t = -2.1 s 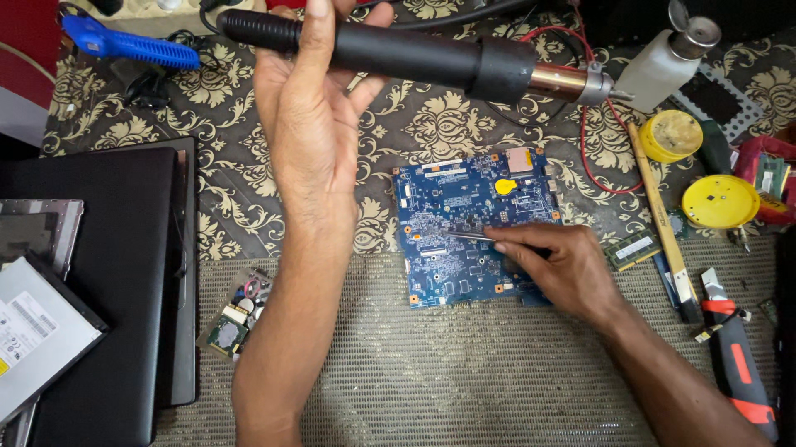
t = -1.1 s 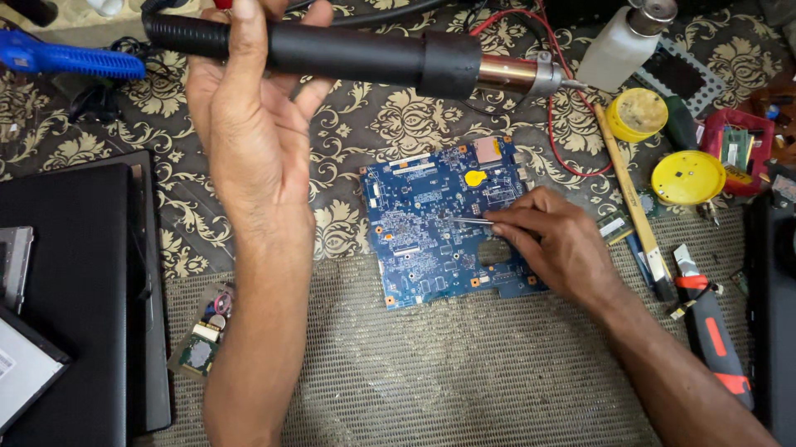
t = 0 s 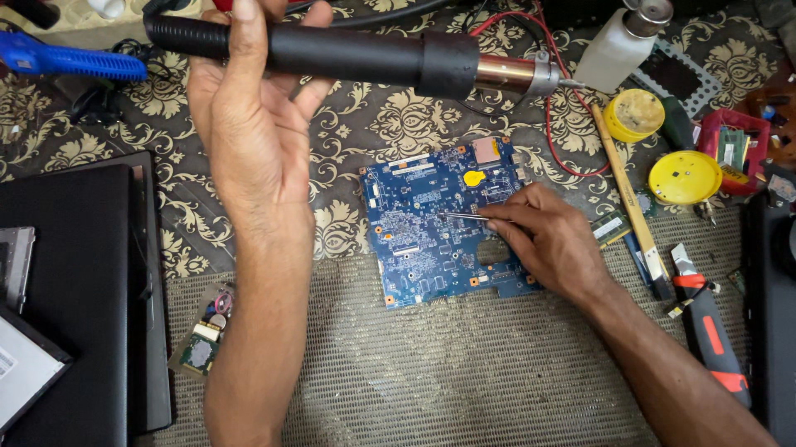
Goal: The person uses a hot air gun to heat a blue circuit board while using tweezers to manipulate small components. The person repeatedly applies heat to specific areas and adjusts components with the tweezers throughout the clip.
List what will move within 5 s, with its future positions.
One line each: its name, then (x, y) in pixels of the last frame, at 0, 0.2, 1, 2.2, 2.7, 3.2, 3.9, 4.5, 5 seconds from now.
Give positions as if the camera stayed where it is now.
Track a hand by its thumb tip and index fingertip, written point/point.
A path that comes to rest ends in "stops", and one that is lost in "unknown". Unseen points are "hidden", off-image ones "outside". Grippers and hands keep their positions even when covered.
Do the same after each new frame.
metal tweezers: (480, 217) (483, 216) (554, 215) (531, 279) (528, 229) (532, 231) (536, 230) (574, 218) (567, 230)
left hand: (246, 14)/(241, 9) (247, 14)/(239, 3) (240, 7)/(234, 9) (245, 12)/(242, 10) (250, 13)/(249, 13) (256, 14)/(254, 21) (253, 16)/(249, 19) (245, 13)/(239, 4) (253, 12)/(252, 10)
right hand: (492, 225)/(481, 207) (494, 226)/(489, 210) (563, 224)/(561, 209) (553, 289)/(545, 279) (542, 238)/(535, 222) (543, 238)/(534, 224) (547, 236)/(538, 221) (584, 226)/(580, 211) (580, 235)/(571, 225)

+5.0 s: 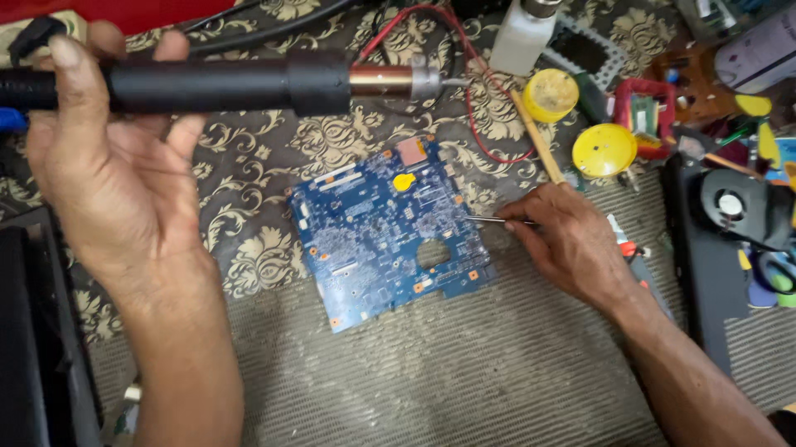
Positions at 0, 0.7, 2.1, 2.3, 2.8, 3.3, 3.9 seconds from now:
metal tweezers: (498, 220) (577, 96) (495, 215) (496, 216) (498, 213) (489, 210) (481, 208)
left hand: (66, 52)/(77, 47) (55, 49)/(61, 36) (67, 53)/(70, 52) stops
right hand: (510, 223)/(501, 214) (587, 93)/(596, 98) (507, 221)/(498, 209) (508, 221)/(498, 209) (510, 218)/(500, 206) (499, 219)/(493, 205) (493, 213)/(485, 199)

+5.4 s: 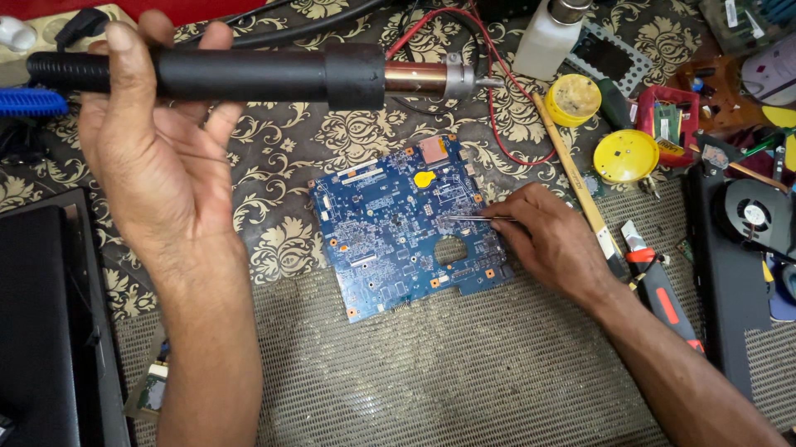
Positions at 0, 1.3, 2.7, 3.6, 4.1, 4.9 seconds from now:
metal tweezers: (483, 219) (459, 255) (454, 229) (441, 158) (431, 161) (431, 165)
left hand: (121, 37)/(123, 35) (142, 57)/(118, 32) (114, 48)/(120, 33) (106, 34)/(110, 38) (101, 35)/(106, 27) (97, 36)/(101, 18)
right hand: (494, 224)/(483, 210) (476, 263)/(466, 248) (469, 238)/(457, 222) (451, 164)/(446, 152) (436, 166)/(432, 151) (437, 168)/(435, 156)

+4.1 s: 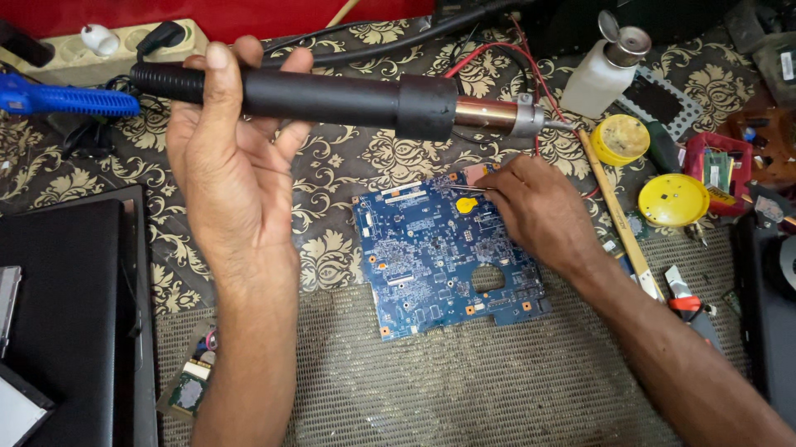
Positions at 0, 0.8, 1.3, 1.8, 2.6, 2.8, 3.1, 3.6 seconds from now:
metal tweezers: (479, 190) (479, 193) (480, 192) (479, 191) (481, 191) (481, 190) (478, 194) (493, 219)
right hand: (484, 195)/(481, 180) (485, 197)/(483, 186) (491, 196)/(487, 184) (489, 193)/(487, 182) (490, 193)/(489, 183) (490, 195)/(488, 185) (487, 197)/(485, 189) (505, 227)/(496, 216)

